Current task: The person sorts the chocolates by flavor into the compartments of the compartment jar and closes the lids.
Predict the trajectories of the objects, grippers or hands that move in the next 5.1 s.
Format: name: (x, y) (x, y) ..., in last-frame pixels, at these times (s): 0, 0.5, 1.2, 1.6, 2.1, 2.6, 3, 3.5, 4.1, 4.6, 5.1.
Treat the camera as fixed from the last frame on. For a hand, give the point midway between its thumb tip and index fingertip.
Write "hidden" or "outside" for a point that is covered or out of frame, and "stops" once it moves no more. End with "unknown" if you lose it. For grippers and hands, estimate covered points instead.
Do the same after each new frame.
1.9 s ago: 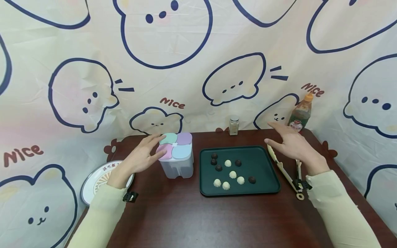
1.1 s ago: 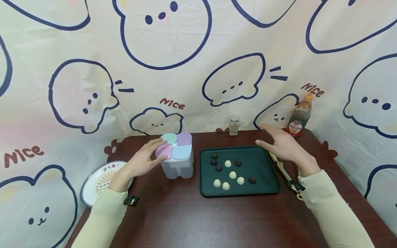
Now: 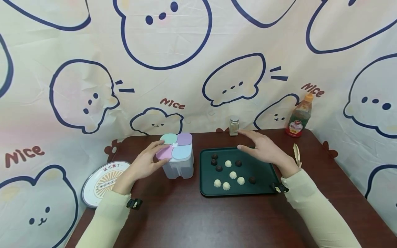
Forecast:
right hand: (234, 139) (230, 141) (224, 144) (218, 145) (209, 147) (201, 150) (194, 152) (187, 154) (184, 154) stops

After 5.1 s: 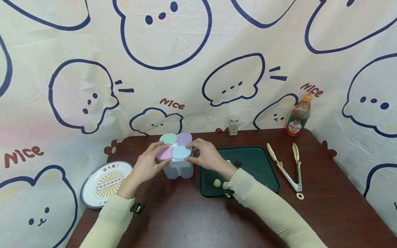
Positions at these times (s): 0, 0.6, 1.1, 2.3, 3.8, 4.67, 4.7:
light blue flip lid of the compartment jar: (181, 152) (181, 152) (181, 152) (181, 150) (178, 142) stops
right hand: (182, 154) (182, 154) (182, 153) (184, 151) (213, 144) (243, 142) (244, 142)

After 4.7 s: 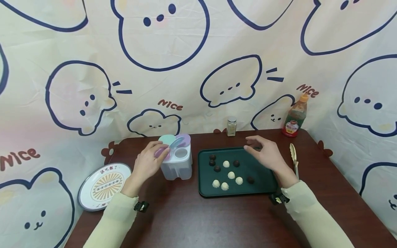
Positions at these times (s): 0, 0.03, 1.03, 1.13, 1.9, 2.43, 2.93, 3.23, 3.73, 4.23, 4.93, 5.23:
cream and steel kitchen tongs: (294, 165) (294, 165) (294, 165) (294, 165) (294, 165) (285, 166) (285, 166) (286, 166) (286, 165) (289, 163) (289, 160) (285, 158)
right hand: (241, 142) (242, 142) (271, 148) (273, 149) (284, 156) (286, 160) (286, 166) (288, 166) (287, 169) (288, 165) (287, 161) (283, 158)

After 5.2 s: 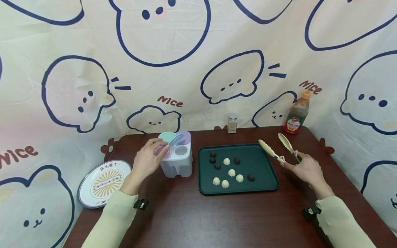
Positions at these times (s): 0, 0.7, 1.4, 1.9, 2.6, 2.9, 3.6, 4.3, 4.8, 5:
cream and steel kitchen tongs: (290, 159) (280, 160) (269, 165) (266, 167) (264, 168) (264, 168) (262, 164) (253, 159) (245, 158) (242, 158)
dark chocolate: (237, 161) (237, 161) (237, 161) (237, 161) (237, 159) (237, 160) (235, 154) (224, 148) (215, 147) (212, 146)
right hand: (285, 157) (274, 159) (264, 165) (261, 168) (259, 169) (259, 169) (257, 166) (248, 160) (240, 159) (236, 159)

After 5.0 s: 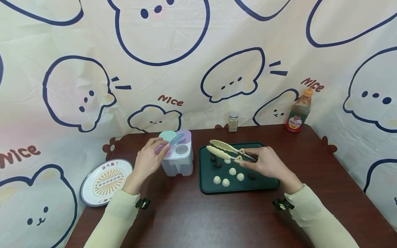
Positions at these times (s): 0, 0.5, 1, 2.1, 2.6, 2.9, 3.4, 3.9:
cream and steel kitchen tongs: (242, 156) (232, 155) (221, 153) (214, 153) (224, 152) (231, 156) (238, 161) (242, 166)
dark chocolate: (212, 145) (201, 144) (189, 143) hidden hidden hidden hidden hidden
right hand: (236, 158) (226, 157) (215, 155) (209, 156) (219, 155) (226, 157) (234, 163) (237, 167)

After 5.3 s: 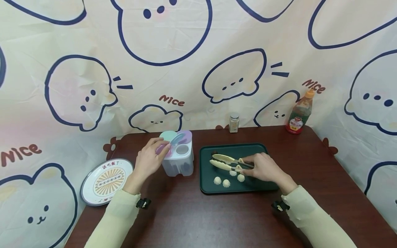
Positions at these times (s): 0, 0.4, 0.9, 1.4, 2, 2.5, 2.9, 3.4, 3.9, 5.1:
cream and steel kitchen tongs: (241, 165) (238, 161) (234, 156) (226, 152) (217, 152) (215, 152) (216, 152) (228, 151) (235, 155) (236, 162)
dark chocolate: (216, 160) (211, 154) (204, 146) (194, 143) (187, 143) (184, 145) hidden hidden hidden hidden
right hand: (236, 166) (233, 163) (228, 157) (220, 154) (211, 154) (208, 154) (210, 154) (223, 153) (229, 158) (232, 163)

